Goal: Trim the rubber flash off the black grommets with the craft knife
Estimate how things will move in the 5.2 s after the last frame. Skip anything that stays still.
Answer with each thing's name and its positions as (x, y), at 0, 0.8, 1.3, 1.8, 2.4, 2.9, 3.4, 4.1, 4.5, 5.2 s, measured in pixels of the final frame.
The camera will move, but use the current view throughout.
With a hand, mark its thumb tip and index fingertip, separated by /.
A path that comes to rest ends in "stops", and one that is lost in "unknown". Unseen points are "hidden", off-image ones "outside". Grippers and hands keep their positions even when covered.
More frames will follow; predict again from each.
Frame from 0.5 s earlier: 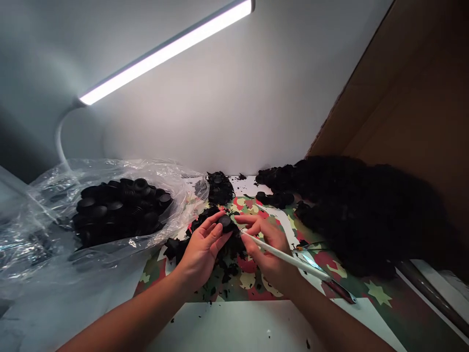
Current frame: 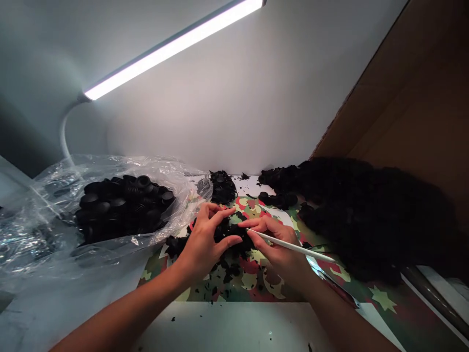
white craft knife: (287, 245) (243, 255) (247, 257) (253, 224) (243, 264) (271, 224) (248, 269) (256, 237) (258, 223) (301, 221)
black rubber grommet: (231, 233) (232, 236) (240, 238) (244, 237) (232, 240) (236, 237) (234, 239) (235, 233) (245, 238) (238, 223)
left hand: (236, 235)/(236, 212) (241, 243)/(242, 239) (245, 240)/(241, 239) (247, 236)/(238, 242) (245, 242)/(233, 249) (245, 242)/(238, 244) (240, 242)/(238, 244) (240, 236)/(237, 239) (243, 242)/(249, 241) (239, 226)/(242, 214)
right hand: (251, 231)/(254, 242) (239, 235)/(236, 237) (250, 237)/(249, 237) (254, 229)/(253, 229) (244, 238)/(241, 244) (257, 219)/(257, 227) (252, 237)/(247, 245) (251, 235)/(248, 236) (256, 231)/(257, 232) (279, 209)/(257, 215)

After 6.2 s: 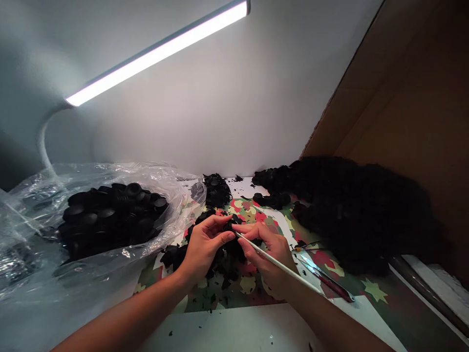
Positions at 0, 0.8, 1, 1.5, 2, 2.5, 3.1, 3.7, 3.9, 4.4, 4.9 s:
white craft knife: (277, 263) (278, 235) (277, 227) (288, 238) (248, 246) (295, 235) (272, 243) (275, 219) (269, 223) (267, 217) (266, 225)
black rubber grommet: (231, 227) (234, 232) (227, 228) (233, 227) (231, 237) (227, 254) (236, 243) (233, 234) (233, 236) (234, 246) (235, 240)
black rubber grommet: hidden hidden hidden hidden hidden (280, 272) (253, 265) stops
left hand: (236, 233)/(233, 219) (238, 239)/(232, 220) (230, 230)/(226, 217) (230, 227)/(226, 232) (243, 241)/(229, 241) (228, 253)/(220, 257) (233, 234)/(232, 237) (242, 242)/(237, 226) (242, 239)/(236, 238) (247, 254)/(243, 248) (244, 246)/(238, 240)
right hand: (241, 239)/(242, 245) (263, 214)/(261, 219) (268, 212)/(270, 222) (255, 226)/(245, 219) (235, 237)/(248, 246) (258, 236)/(271, 252) (247, 236)/(239, 227) (243, 231)/(244, 233) (240, 234)/(240, 234) (258, 223)/(257, 230) (242, 235)/(246, 248)

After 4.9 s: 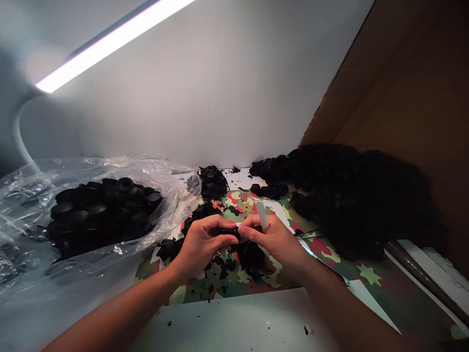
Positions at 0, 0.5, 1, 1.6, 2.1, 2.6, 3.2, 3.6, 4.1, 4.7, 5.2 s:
white craft knife: (262, 216) (291, 207) (289, 246) (284, 260) (280, 225) (260, 208) (265, 211) (268, 204) (267, 209) (286, 209) (260, 246)
black rubber grommet: (231, 233) (229, 231) (229, 231) (229, 232) (227, 228) (231, 229) (230, 226) (232, 226) (225, 223) hidden hidden
black rubber grommet: (251, 256) (251, 256) (251, 256) (251, 256) (251, 256) (251, 256) (251, 256) (251, 256) (251, 256) (251, 256) (237, 246)
left hand: (240, 238)/(235, 232) (231, 230)/(231, 229) (234, 231)/(232, 230) (235, 231)/(232, 231) (234, 231)/(234, 224) (236, 237)/(235, 206) (237, 236)/(236, 218) (239, 235)/(233, 220) (231, 227)/(234, 218) (120, 169)/(122, 169) (241, 258)/(243, 241)
right hand: (238, 227)/(243, 240) (265, 200)/(248, 220) (245, 236)/(251, 242) (245, 236)/(238, 239) (248, 219)/(252, 229) (235, 221)/(240, 229) (237, 221)/(242, 222) (240, 222)/(253, 225) (244, 215)/(248, 222) (257, 201)/(247, 209) (239, 244)/(247, 245)

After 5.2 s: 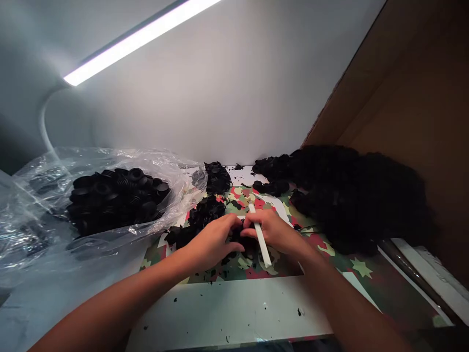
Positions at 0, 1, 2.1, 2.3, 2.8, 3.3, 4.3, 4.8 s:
white craft knife: (260, 237) (276, 230) (267, 213) (283, 203) (288, 210) (273, 218) (247, 232) (269, 191)
black rubber grommet: (239, 235) (225, 209) (235, 221) (235, 214) (232, 209) (237, 215) (236, 222) (245, 229)
left hand: (241, 247)/(244, 231) (235, 216)/(221, 213) (238, 222)/(230, 217) (235, 219)/(229, 208) (231, 210)/(232, 200) (237, 221)/(226, 213) (240, 223)/(236, 233) (253, 242)/(241, 250)
right hand: (240, 234)/(248, 235) (244, 219)/(248, 229) (264, 203)/(262, 209) (268, 202)/(272, 209) (259, 201)/(262, 215) (251, 206)/(243, 207) (246, 224)/(246, 223) (258, 204)/(259, 210)

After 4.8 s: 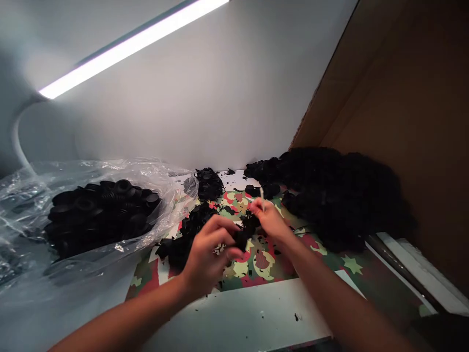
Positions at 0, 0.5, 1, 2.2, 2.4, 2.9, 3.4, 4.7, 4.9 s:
white craft knife: (262, 196) (289, 209) (268, 201) (242, 222) (246, 215) (256, 214) (270, 198) (234, 246) (252, 216)
black rubber grommet: (238, 239) (225, 224) (220, 221) (227, 233) (230, 231) (231, 229) (226, 235) (226, 237) (228, 233)
left hand: (247, 251)/(236, 260) (224, 222)/(221, 209) (222, 217)/(221, 209) (240, 237)/(234, 229) (235, 232)/(229, 230) (232, 231)/(230, 227) (237, 236)/(231, 234) (240, 241)/(224, 248) (241, 238)/(226, 245)
right hand: (251, 210)/(253, 215) (269, 195)/(253, 209) (255, 204)/(252, 222) (245, 230)/(241, 230) (250, 222)/(250, 221) (234, 221)/(232, 221) (252, 205)/(254, 216) (244, 238)/(238, 242) (243, 225)/(245, 229)

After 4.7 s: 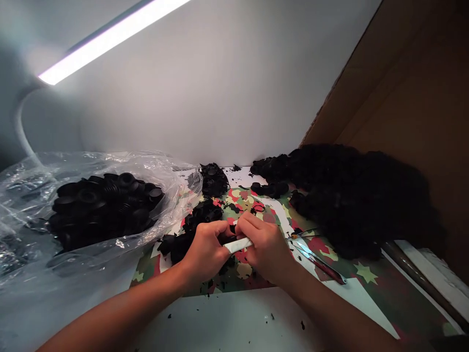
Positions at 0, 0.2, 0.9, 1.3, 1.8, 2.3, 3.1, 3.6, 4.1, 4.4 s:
white craft knife: (237, 245) (257, 215) (264, 215) (269, 210) (249, 233) (272, 211) (262, 216) (269, 217) (271, 212) (249, 228)
black rubber grommet: (229, 236) (231, 231) (231, 229) (233, 225) (234, 225) (226, 216) (231, 224) (232, 221) (232, 222) hidden
left hand: (243, 241)/(227, 247) (245, 238)/(229, 244) (235, 232)/(225, 228) (228, 226)/(227, 221) (232, 221)/(234, 217) (223, 213)/(227, 207) (238, 231)/(234, 209) (234, 227)/(233, 213) (233, 226)/(231, 213) (164, 196)/(177, 188)
right hand: (248, 238)/(241, 241) (248, 224)/(249, 228) (246, 217)/(247, 234) (242, 219)/(245, 231) (236, 227)/(243, 241) (255, 206)/(250, 217) (237, 220)/(236, 230) (239, 221)/(238, 233) (243, 217)/(242, 233) (238, 231)/(241, 250)

